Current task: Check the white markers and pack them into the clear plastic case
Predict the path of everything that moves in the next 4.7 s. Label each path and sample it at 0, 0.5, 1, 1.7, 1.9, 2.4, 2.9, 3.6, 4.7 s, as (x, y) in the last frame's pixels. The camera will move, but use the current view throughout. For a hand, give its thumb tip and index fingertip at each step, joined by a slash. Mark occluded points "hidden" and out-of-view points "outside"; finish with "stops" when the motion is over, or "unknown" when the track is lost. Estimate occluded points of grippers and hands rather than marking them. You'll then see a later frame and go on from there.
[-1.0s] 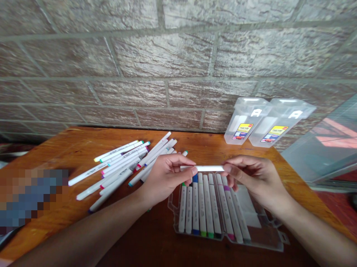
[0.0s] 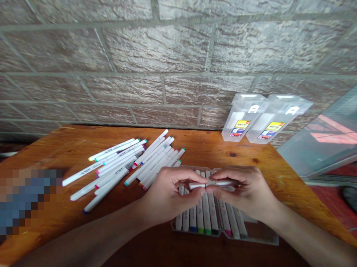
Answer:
white marker: (211, 184) (210, 181) (212, 176) (206, 168) (205, 166) (204, 164) (202, 163) (202, 163) (207, 157)
left hand: (206, 191)/(211, 186) (205, 187)/(208, 183) (201, 175)/(203, 173) (189, 161)/(192, 163) (187, 158)/(190, 160) (185, 154)/(187, 158) (186, 153)/(187, 156) (186, 153)/(187, 155) (184, 154)/(191, 152)
right hand: (208, 190)/(211, 185) (208, 186)/(208, 183) (211, 179)/(209, 178) (216, 172)/(212, 167) (219, 169)/(212, 164) (225, 168)/(214, 161) (229, 168)/(215, 159) (231, 168)/(216, 158) (226, 157)/(219, 154)

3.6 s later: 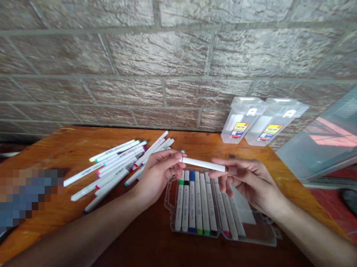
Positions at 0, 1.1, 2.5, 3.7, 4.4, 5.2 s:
white marker: (201, 164) (207, 158) (208, 159) (207, 169) (212, 180) (211, 176)
left hand: (185, 154)/(187, 157) (184, 155)/(191, 153) (192, 161)/(194, 158) (197, 170)/(196, 171) (205, 187)/(208, 184) (202, 179)/(203, 178)
right hand: (230, 169)/(215, 159) (225, 158)/(218, 155) (226, 158)/(220, 155) (214, 173)/(214, 169) (207, 187)/(209, 180) (208, 183)/(208, 180)

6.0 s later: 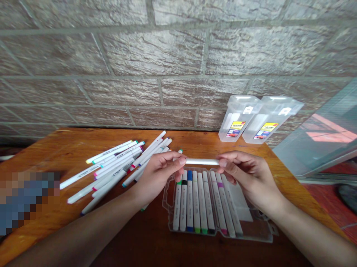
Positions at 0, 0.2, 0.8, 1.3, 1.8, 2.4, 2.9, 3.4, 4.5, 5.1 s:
white marker: (201, 162) (201, 161) (200, 160) (200, 160) (203, 156) (206, 156) (206, 157) (209, 159) (210, 160) (209, 162)
left hand: (187, 160)/(186, 170) (186, 159)/(185, 169) (185, 157)/(183, 170) (183, 155)/(186, 161) (179, 152)/(187, 151) (183, 158)/(191, 151) (186, 157)/(191, 153) (189, 163)/(195, 155) (189, 162)/(196, 158) (192, 172)/(194, 161)
right hand: (218, 162)/(216, 161) (221, 161)/(217, 159) (226, 157)/(218, 155) (227, 158)/(218, 154) (229, 155)/(222, 153) (228, 153)/(223, 153) (230, 151)/(225, 151) (229, 149)/(225, 151) (229, 150)/(226, 153) (226, 153)/(223, 157)

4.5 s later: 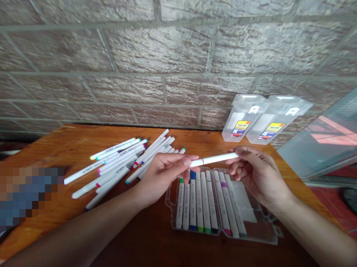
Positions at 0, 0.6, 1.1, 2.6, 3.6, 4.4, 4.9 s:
white marker: (214, 159) (213, 161) (212, 158) (212, 178) (213, 183) (211, 173) (206, 166)
left hand: (193, 161)/(200, 157) (197, 171)/(199, 160) (194, 161)/(196, 158) (201, 179)/(195, 179) (201, 187)/(202, 186) (193, 164)/(195, 169) (188, 157)/(190, 161)
right hand: (234, 150)/(231, 153) (231, 153)/(228, 156) (235, 151)/(232, 156) (210, 182)/(211, 179) (206, 187)/(214, 187) (213, 175)/(211, 175) (220, 168)/(214, 167)

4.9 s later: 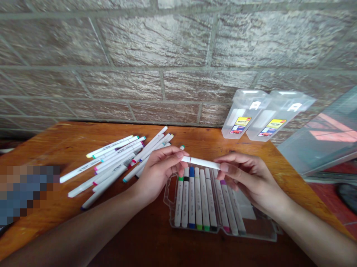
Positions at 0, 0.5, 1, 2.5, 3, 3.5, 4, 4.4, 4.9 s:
white marker: (205, 163) (205, 162) (206, 163) (208, 154) (208, 155) (206, 156) (206, 158) (206, 163) (209, 171)
left hand: (186, 154)/(189, 159) (185, 151)/(186, 155) (184, 152)/(185, 155) (184, 154)/(192, 149) (189, 155)/(193, 150) (191, 158)/(191, 156) (194, 159)/(192, 159) (198, 167)/(195, 166) (198, 175)/(199, 173)
right hand: (220, 166)/(214, 164) (229, 166)/(219, 160) (234, 170)/(220, 160) (227, 152)/(223, 153) (227, 152)/(223, 153) (228, 153)/(222, 155) (227, 156)/(221, 156) (217, 166)/(218, 163) (210, 175)/(212, 175)

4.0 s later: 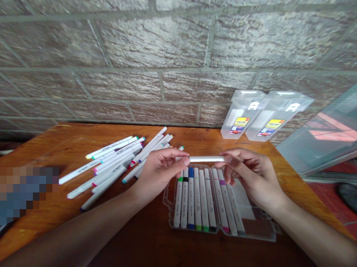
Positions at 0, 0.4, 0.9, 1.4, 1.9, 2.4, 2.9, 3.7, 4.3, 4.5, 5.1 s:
white marker: (205, 159) (204, 164) (208, 171) (210, 176) (212, 181) (211, 177) (210, 170) (203, 164) stops
left hand: (193, 159)/(191, 159) (197, 167)/(194, 166) (197, 175)/(198, 173) (199, 180)/(199, 178) (198, 185)/(203, 183) (199, 181)/(201, 179) (196, 166)/(198, 168) (187, 156)/(191, 158) (184, 151)/(188, 155) stops
right hand: (226, 156)/(220, 157) (216, 166)/(216, 163) (209, 176)/(212, 175) (207, 181)/(211, 179) (203, 186)/(213, 182) (207, 182)/(211, 184) (211, 173)/(208, 172) (217, 168)/(211, 162) (226, 167)/(215, 160) (228, 168)/(216, 159) (230, 168)/(218, 159)

